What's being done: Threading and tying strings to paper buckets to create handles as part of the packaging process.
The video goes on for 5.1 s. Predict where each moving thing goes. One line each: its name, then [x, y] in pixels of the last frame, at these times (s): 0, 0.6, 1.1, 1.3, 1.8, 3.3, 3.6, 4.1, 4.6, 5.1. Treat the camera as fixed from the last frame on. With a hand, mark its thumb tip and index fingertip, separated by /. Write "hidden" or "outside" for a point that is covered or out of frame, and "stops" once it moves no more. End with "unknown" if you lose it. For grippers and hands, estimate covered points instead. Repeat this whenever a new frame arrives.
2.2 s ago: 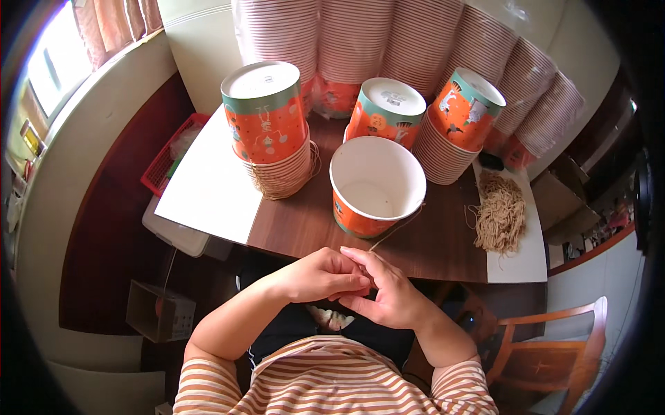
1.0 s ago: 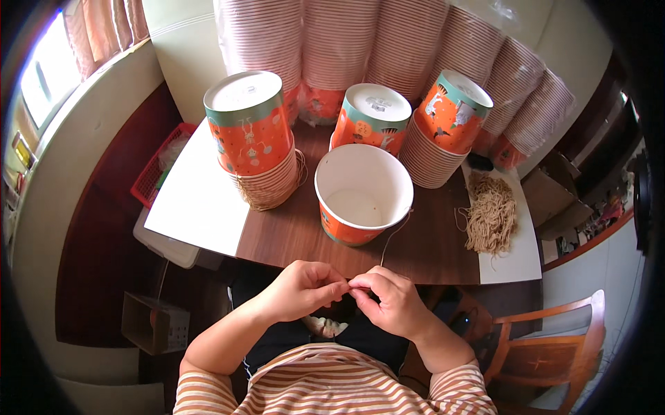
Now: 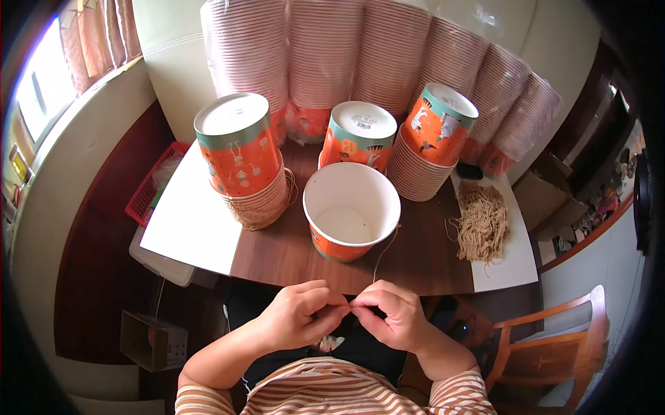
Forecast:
piece of twine: [378, 261] [377, 262] [411, 265] [403, 263] [437, 244] [388, 195] [389, 194] [325, 231] [348, 244] [347, 250]
left hand: [343, 311]/[341, 307] [421, 318]/[438, 294] [290, 184]/[287, 179] [309, 167]/[302, 159] [307, 193]/[311, 185] [316, 245]/[315, 238] [319, 242]/[316, 236] [323, 240]/[318, 233] [321, 255]/[321, 256] [331, 285]/[333, 285]
right hand: [356, 309]/[358, 303] [409, 267]/[411, 265] [464, 237]/[463, 232] [453, 211]/[447, 206] [522, 172]/[515, 164] [336, 231]/[337, 230] [336, 229]/[337, 229] [333, 230]/[333, 231] [345, 261]/[340, 234] [375, 259]/[375, 250]

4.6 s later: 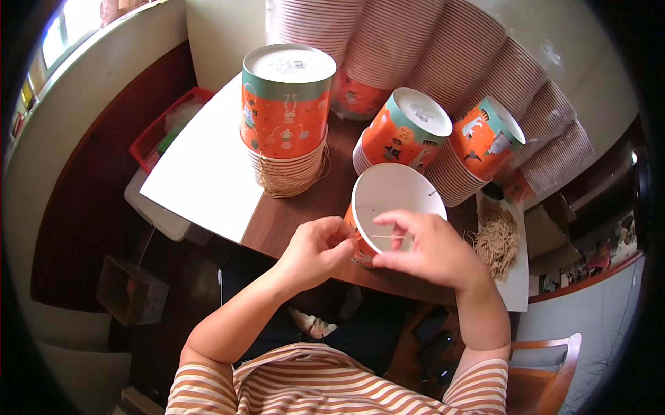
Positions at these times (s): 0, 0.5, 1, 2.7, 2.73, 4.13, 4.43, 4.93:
piece of twine: [384, 237] [388, 244] [386, 239] [413, 241] [413, 240] [404, 239] [402, 242] [395, 242]
left hand: [353, 242]/[351, 243] [362, 278]/[365, 278] [370, 250]/[375, 244] [368, 273]/[376, 267] [369, 273]/[377, 267] [366, 277]/[368, 269] [358, 275]/[365, 268] [355, 266]/[354, 261]
right hand: [383, 255]/[381, 225] [414, 260]/[419, 251] [400, 271]/[404, 265] [387, 280]/[397, 260] [386, 281]/[396, 260] [382, 277]/[387, 268] [380, 282]/[384, 276] [369, 273]/[376, 263]

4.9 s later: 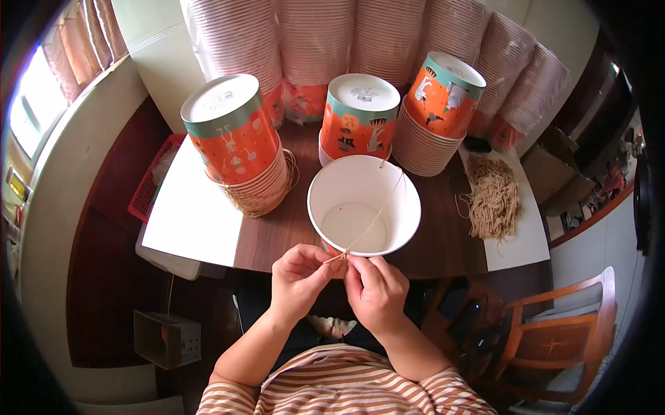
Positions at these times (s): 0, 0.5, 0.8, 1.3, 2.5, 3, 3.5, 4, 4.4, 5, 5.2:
orange paper bucket: [363, 206] [349, 202] [336, 200] [323, 201] stops
piece of twine: [366, 230] [352, 228] [348, 226] [340, 223] [331, 222] [326, 219] [325, 219] [325, 219] [323, 218] [312, 221] [311, 222]
left hand: [331, 263]/[329, 258] [327, 262]/[322, 259] [326, 263]/[319, 259] [326, 264]/[323, 259] [317, 265]/[318, 262] [310, 258]/[314, 256] [312, 259]/[314, 255] [309, 254]/[314, 253] [311, 255]/[317, 255] [311, 267]/[316, 261] [315, 269]/[316, 263]
right hand: [350, 266]/[351, 256] [339, 261]/[335, 255] [343, 254]/[333, 250] [342, 255]/[332, 252] [331, 254]/[321, 251] [329, 255]/[326, 252] [331, 252]/[322, 251] [330, 252]/[328, 252] [330, 251]/[331, 251] [335, 256]/[332, 255] [328, 262]/[328, 260]

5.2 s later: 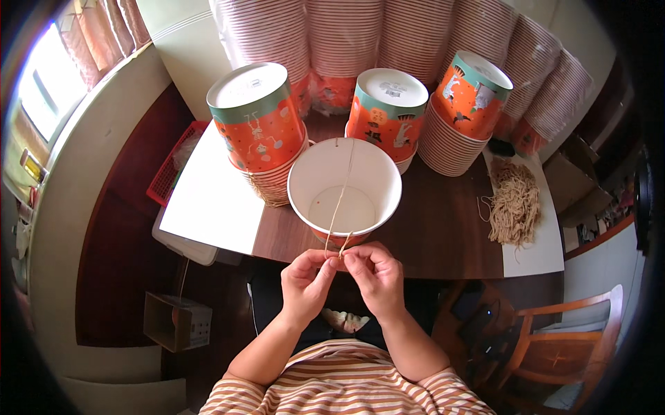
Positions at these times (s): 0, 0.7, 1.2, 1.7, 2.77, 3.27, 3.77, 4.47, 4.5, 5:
orange paper bucket: [344, 192] [347, 194] [347, 191] [348, 182] [334, 178] [330, 188] [336, 187] [349, 201] [353, 203] [373, 191]
piece of twine: [335, 214] [335, 214] [337, 215] [338, 211] [333, 207] [329, 218] [362, 203] [351, 265] [353, 268] [353, 275]
left hand: [335, 261]/[336, 255] [334, 267]/[332, 264] [335, 266]/[332, 267] [340, 259]/[337, 261] [339, 264]/[335, 262] [332, 266]/[334, 262] [325, 242]/[326, 213] [321, 267]/[333, 248] [322, 269]/[334, 250] [301, 258]/[299, 224]
right hand: [349, 255]/[348, 254] [339, 261]/[339, 257] [348, 238]/[348, 242] [357, 224]/[362, 226] [352, 216]/[359, 219] [350, 207]/[363, 202] [387, 154]/[383, 167] [428, 204]/[430, 179] [431, 201]/[432, 170] [427, 191]/[432, 157]

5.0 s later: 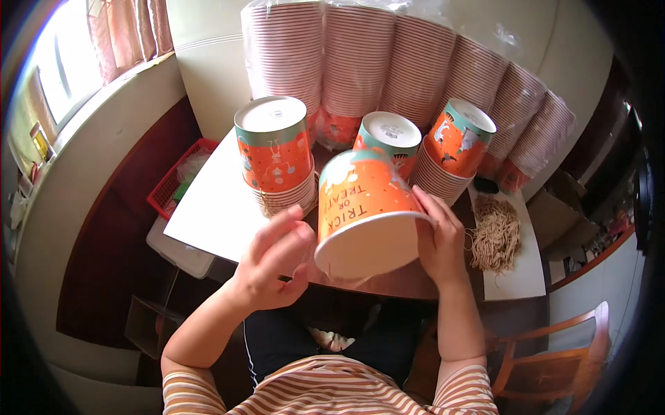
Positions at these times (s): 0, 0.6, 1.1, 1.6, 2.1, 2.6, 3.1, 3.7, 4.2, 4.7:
orange paper bucket: [369, 215] [362, 203] [340, 118] [273, 103] [268, 139] [269, 141] stops
piece of twine: [348, 284] [384, 279] [301, 208] [263, 164] [268, 193] [270, 195] [270, 195] [272, 195] [278, 195] hidden
left hand: [306, 265]/[312, 233] [304, 204]/[314, 173] [245, 177]/[218, 142] [238, 179]/[221, 158] [246, 190]/[241, 177] [262, 198]/[245, 179] [268, 193]/[246, 177] [260, 196]/[245, 178] [254, 199]/[251, 183] [263, 207]/[265, 188]
right hand: [414, 216]/[419, 189] [433, 213]/[447, 157] [398, 113]/[409, 106] [289, 90]/[295, 83] [265, 120]/[269, 116] [267, 125]/[271, 121] [267, 124]/[271, 120] [269, 129]/[271, 122] [320, 167]/[321, 160] [292, 202]/[297, 199]

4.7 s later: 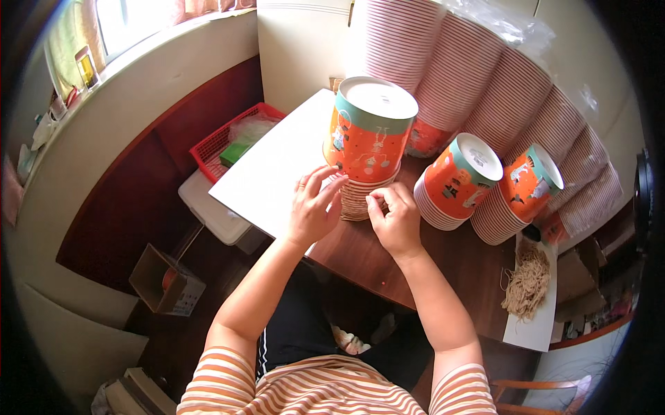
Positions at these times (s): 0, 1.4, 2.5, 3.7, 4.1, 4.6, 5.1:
orange paper bucket: [460, 175] [460, 175] [460, 175] [460, 175] [465, 175] [467, 184] [524, 129]
left hand: [336, 196]/[345, 177] [328, 169]/[313, 152] [326, 174]/[313, 154] [330, 190]/[320, 163] [405, 254]/[409, 240] [437, 230]/[420, 190] [429, 225]/[418, 191]
right hand: [370, 199]/[376, 198] [411, 145]/[423, 121] [385, 184]/[384, 187] [388, 225]/[386, 219] [479, 190]/[493, 175] [477, 181]/[485, 175] [548, 175]/[555, 174]

